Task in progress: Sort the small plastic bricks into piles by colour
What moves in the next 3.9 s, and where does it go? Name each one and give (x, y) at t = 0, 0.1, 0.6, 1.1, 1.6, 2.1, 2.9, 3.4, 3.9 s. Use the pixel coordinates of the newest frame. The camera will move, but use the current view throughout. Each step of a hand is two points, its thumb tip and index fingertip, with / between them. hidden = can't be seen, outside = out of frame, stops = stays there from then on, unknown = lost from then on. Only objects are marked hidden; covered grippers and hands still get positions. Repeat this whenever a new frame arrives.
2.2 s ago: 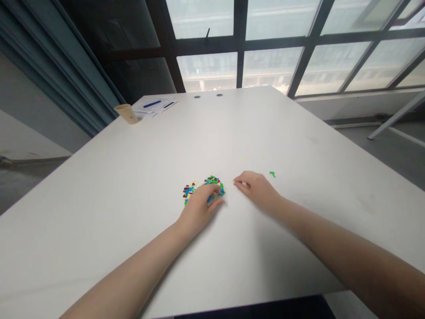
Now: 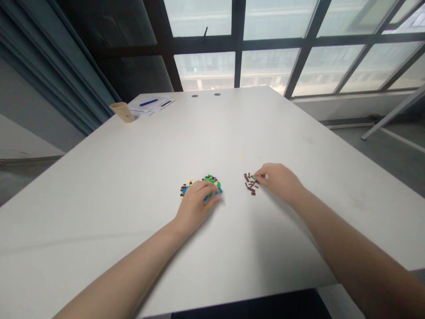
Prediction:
green brick: (254, 177) (267, 176) (269, 180) (270, 178) stops
blue brick: hidden hidden hidden hidden hidden (226, 198) (225, 172) (223, 163) (223, 163)
left hand: (221, 198)/(220, 193) (220, 197)/(220, 193) (203, 186)/(201, 182) (208, 189)/(211, 184) (217, 191)/(220, 189) (220, 199)/(227, 201) (210, 188)/(214, 185) (207, 188)/(211, 185) (212, 195)/(215, 191)
right hand: (259, 179)/(256, 184) (272, 177)/(270, 181) (272, 177)/(271, 178) (267, 175)/(265, 177) (236, 191)/(236, 195) (227, 201)/(223, 199) (226, 172)/(226, 171) (229, 161)/(227, 161) (224, 194)/(222, 194)

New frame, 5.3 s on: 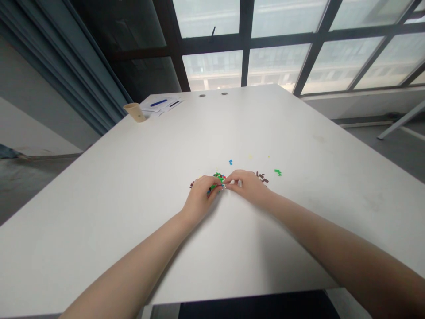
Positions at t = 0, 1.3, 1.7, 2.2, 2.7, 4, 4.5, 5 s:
whitish brick: (224, 184) (233, 176) (234, 187) (256, 158) (261, 150) hidden hidden hidden
green brick: hidden hidden hidden hidden hidden (222, 194) (222, 194) (234, 199)
left hand: (221, 188)/(221, 187) (220, 188)/(220, 186) (223, 190)/(223, 187) (221, 188)/(222, 187) (217, 186)/(219, 186) (220, 190)/(223, 188) (219, 191)/(224, 190) (231, 199)/(234, 198)
right hand: (226, 186)/(223, 185) (234, 175)/(233, 175) (234, 187)/(235, 189) (257, 157)/(256, 159) (262, 153)/(259, 154) (286, 172)/(284, 175) (283, 173)/(281, 176) (246, 202)/(244, 202)

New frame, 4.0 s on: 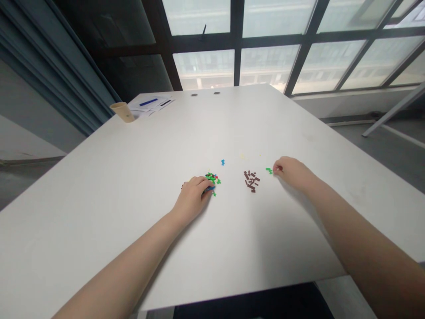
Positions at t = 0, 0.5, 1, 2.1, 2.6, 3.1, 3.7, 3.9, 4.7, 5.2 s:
green brick: (214, 194) (214, 194) (226, 199) (275, 182) (278, 179) (275, 179) (273, 181) (272, 182) (272, 180) (272, 178)
left hand: (212, 191)/(215, 188) (211, 192)/(216, 191) (222, 199)/(225, 198) (222, 202)/(222, 199) (205, 184)/(209, 182) (204, 182)/(206, 181) (209, 186)/(212, 184) (208, 186)/(212, 184) (209, 190)/(213, 189) (209, 189)/(212, 189)
right hand: (277, 171)/(275, 174) (274, 172)/(272, 174) (238, 201)/(235, 201) (278, 179)/(278, 181) (280, 178)/(280, 179) (277, 177)/(279, 180) (278, 176)/(277, 180) (274, 180)/(276, 182) (278, 178)/(278, 184) (273, 170)/(272, 174)

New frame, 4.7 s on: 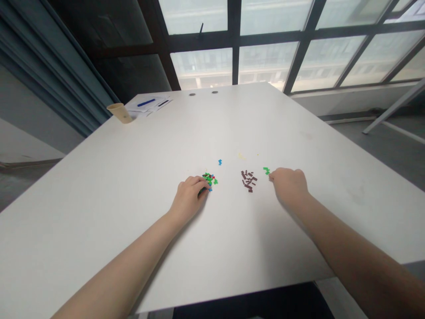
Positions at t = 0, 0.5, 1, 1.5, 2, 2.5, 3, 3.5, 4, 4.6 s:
blue brick: hidden hidden hidden (224, 201) (228, 173) (223, 166) stops
blue brick: hidden hidden hidden hidden hidden (208, 190) (210, 192) (217, 198) (226, 176) (224, 162)
left hand: (206, 190)/(209, 190) (206, 190)/(209, 190) (205, 189)/(207, 190) (220, 198)/(222, 196) (207, 188)/(209, 184) (205, 190)/(208, 188) (209, 192)/(211, 193) (214, 195)/(216, 197) (212, 194)/(214, 194) (197, 186)/(203, 186)
right hand: (275, 177)/(275, 183) (270, 169)/(269, 173) (250, 178)/(251, 185) (227, 204)/(224, 198) (229, 173)/(230, 175) (225, 164)/(226, 166) (225, 199)/(226, 200) (220, 199)/(222, 200) (228, 175)/(228, 177) (230, 159)/(228, 161)

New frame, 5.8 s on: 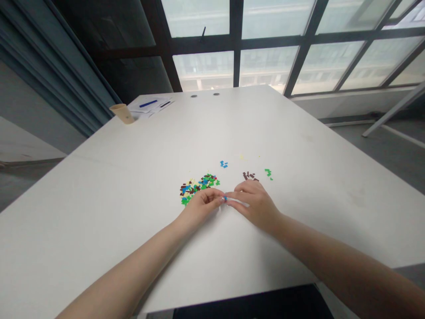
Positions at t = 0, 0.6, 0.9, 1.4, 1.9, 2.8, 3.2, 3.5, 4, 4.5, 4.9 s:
blue brick: (225, 198) (226, 200) (233, 165) (228, 165) (228, 165) (228, 165) hidden hidden hidden hidden hidden
blue brick: hidden hidden hidden hidden (222, 198) (234, 169) (226, 167) (225, 166) (225, 166) hidden hidden
left hand: (226, 198)/(226, 199) (225, 199)/(225, 202) (224, 200)/(226, 201) (224, 200)/(224, 198) (224, 201)/(220, 196) (227, 204)/(222, 198) (223, 201)/(221, 197) (209, 190)/(211, 189) (209, 188)/(215, 182) (215, 189)/(219, 189) (216, 190)/(218, 189)
right hand: (229, 203)/(225, 198) (230, 200)/(228, 199) (235, 166)/(234, 165) (231, 162)/(230, 162) (228, 198)/(223, 197) (234, 170)/(232, 171) (229, 167)/(227, 168) (234, 172)/(231, 173) (238, 219)/(237, 223) stops

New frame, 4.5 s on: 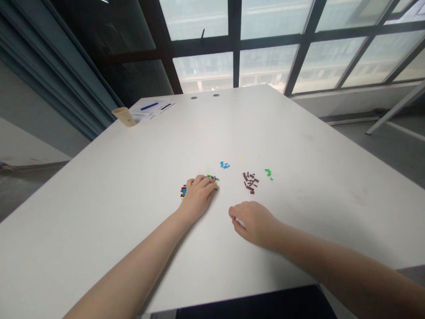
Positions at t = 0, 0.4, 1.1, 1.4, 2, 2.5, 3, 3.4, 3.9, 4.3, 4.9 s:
green brick: hidden (222, 194) (230, 202) (229, 205) (269, 175) (271, 173) (271, 175) hidden hidden hidden hidden
pale yellow brick: hidden hidden hidden hidden hidden hidden hidden hidden (231, 207) (238, 188) (243, 160)
left hand: (215, 190)/(219, 189) (216, 190)/(218, 190) (226, 203)/(229, 202) (226, 204)/(228, 204) (211, 191)/(212, 188) (202, 187)/(207, 186) (211, 192)/(212, 193) (222, 202)/(226, 202) (225, 208)/(230, 207) (215, 194)/(218, 193) (209, 191)/(214, 189)
right hand: (237, 221)/(237, 223) (237, 220)/(238, 223) (233, 205)/(231, 207) (233, 205)/(232, 207) (271, 176)/(272, 181) (272, 173)/(276, 180) (239, 217)/(250, 222) (236, 207)/(234, 210) (232, 209)/(230, 210) (240, 189)/(238, 190) (246, 159)/(244, 160)

